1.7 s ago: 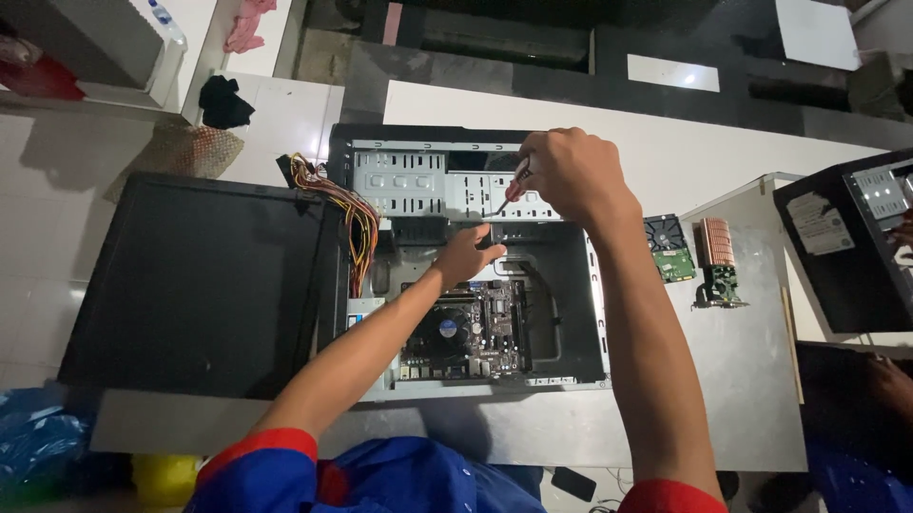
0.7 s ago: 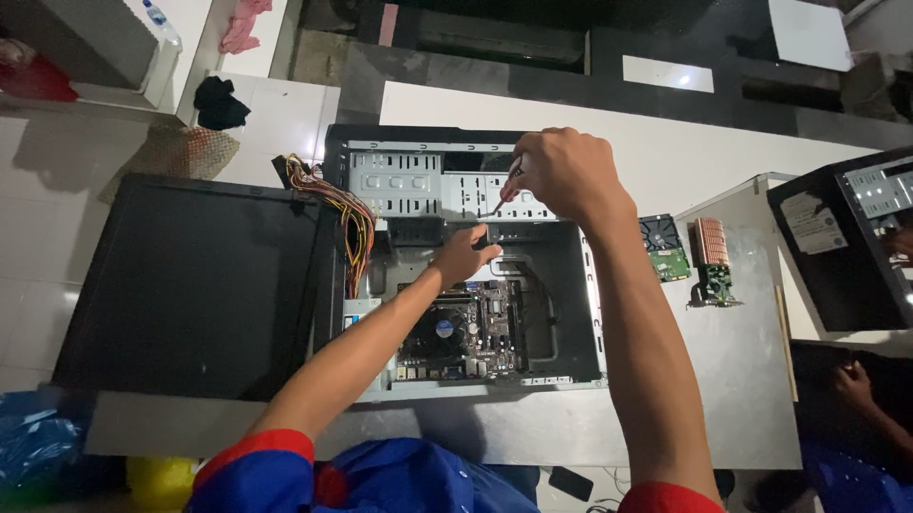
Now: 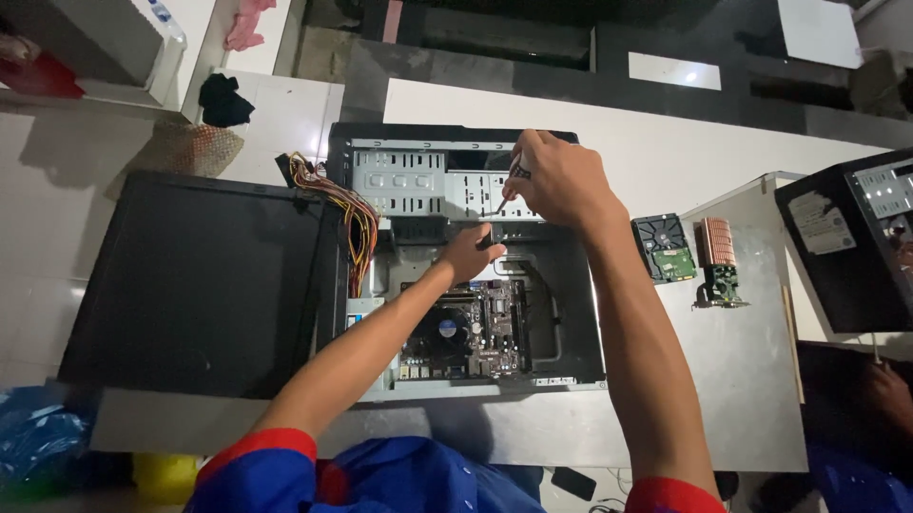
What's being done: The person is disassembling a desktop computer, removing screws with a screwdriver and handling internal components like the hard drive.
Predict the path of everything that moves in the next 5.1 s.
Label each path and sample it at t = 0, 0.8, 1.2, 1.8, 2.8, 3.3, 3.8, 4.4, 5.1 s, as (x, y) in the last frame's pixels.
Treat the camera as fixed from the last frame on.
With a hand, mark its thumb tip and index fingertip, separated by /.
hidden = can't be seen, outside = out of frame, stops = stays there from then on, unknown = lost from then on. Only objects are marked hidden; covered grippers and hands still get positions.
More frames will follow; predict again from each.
red and white flag-pattern screwdriver: (512, 185) (511, 187) (513, 187) (513, 187) (512, 188) (513, 186) (509, 183) (513, 178) (542, 187)
right hand: (511, 186)/(520, 157) (514, 181)/(525, 154) (512, 181)/(526, 153) (517, 180)/(526, 154) (515, 182)/(525, 154) (512, 184)/(521, 155) (509, 182)/(521, 152) (505, 172)/(536, 155) (540, 171)/(558, 161)

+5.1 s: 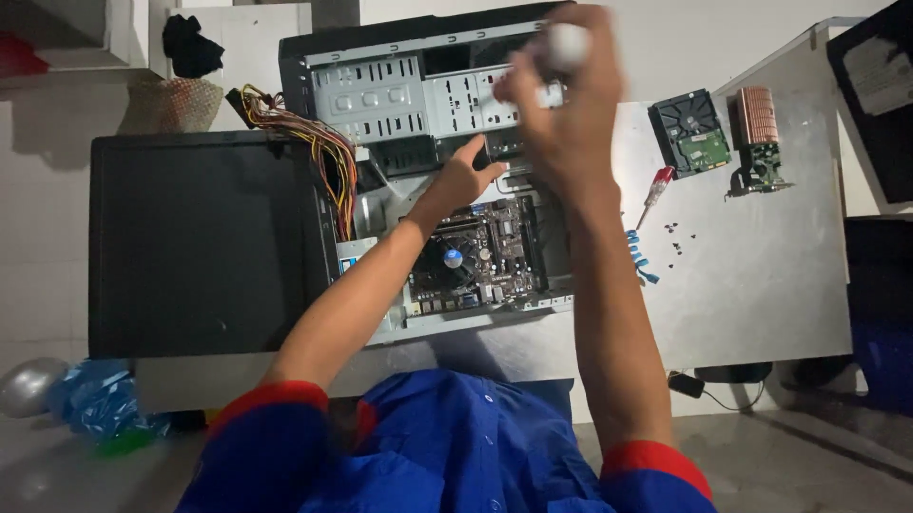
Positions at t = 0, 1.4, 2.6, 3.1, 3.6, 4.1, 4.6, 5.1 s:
red and white flag-pattern screwdriver: (528, 74) (670, 272) (520, 172) (526, 161) (574, 146) (575, 146) (561, 148) (569, 143)
small black screw: hidden hidden (489, 133) (490, 143) (491, 150) (492, 150) (489, 159) (490, 150)
left hand: (503, 163)/(481, 137) (505, 167)/(481, 140) (492, 139)/(492, 127) (483, 135)/(487, 134) (484, 151)/(485, 150) stops
right hand: (523, 53)/(545, 32) (674, 272)/(678, 272) (484, 135)/(500, 132) (568, 112)/(571, 100) (663, 127)/(648, 132) (661, 127)/(645, 131) (648, 120)/(632, 125) (657, 124)/(639, 128)

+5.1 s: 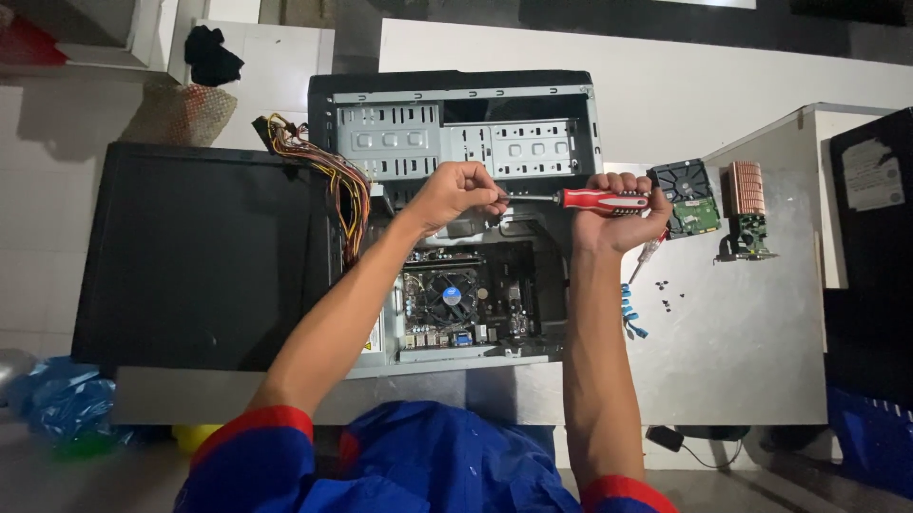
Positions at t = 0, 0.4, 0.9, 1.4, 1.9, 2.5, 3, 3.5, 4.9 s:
red and white flag-pattern screwdriver: (576, 198) (576, 197) (557, 161) (527, 154) (530, 156) (530, 157) (530, 156) (568, 145) (509, 103)
small black screw: (502, 197) (503, 193) (482, 154) (457, 133) (464, 135) (463, 135) (463, 134) (499, 113) (493, 133)
left hand: (496, 197)/(498, 192) (497, 193)/(499, 187) (477, 151)/(480, 148) (451, 135)/(453, 129) (454, 136)/(458, 130) (453, 135)/(458, 128) (454, 134)/(459, 128) (502, 196)/(478, 210) (501, 209)/(482, 186)
right hand: (659, 190)/(642, 192) (659, 191)/(641, 191) (615, 152)/(615, 149) (564, 156)/(580, 152) (566, 154)/(579, 154) (570, 148)/(576, 153) (572, 148)/(577, 153) (612, 143)/(624, 151) (507, 92)/(513, 58)

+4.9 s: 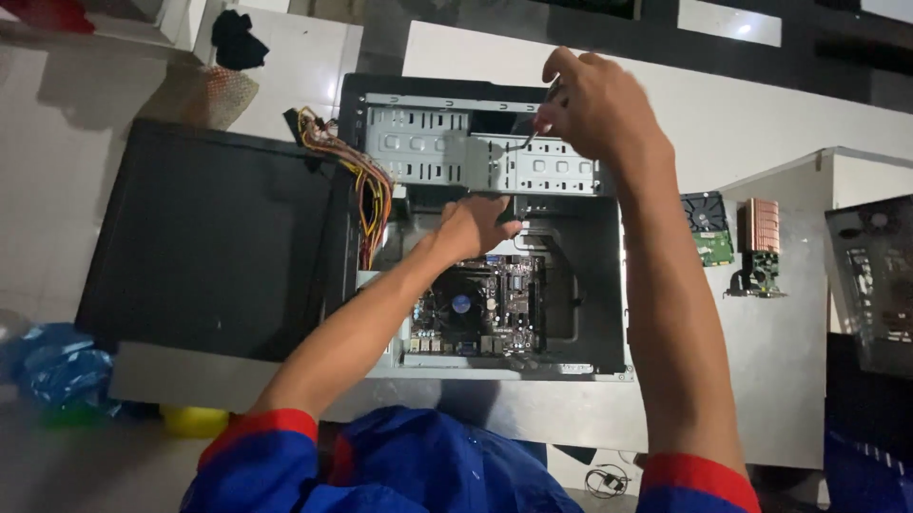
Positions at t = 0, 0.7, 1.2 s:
left hand: (521, 222)/(504, 197) (444, 319)/(448, 300) (416, 287)/(431, 274)
right hand: (543, 108)/(553, 75) (535, 99)/(545, 51) (531, 82)/(564, 53)

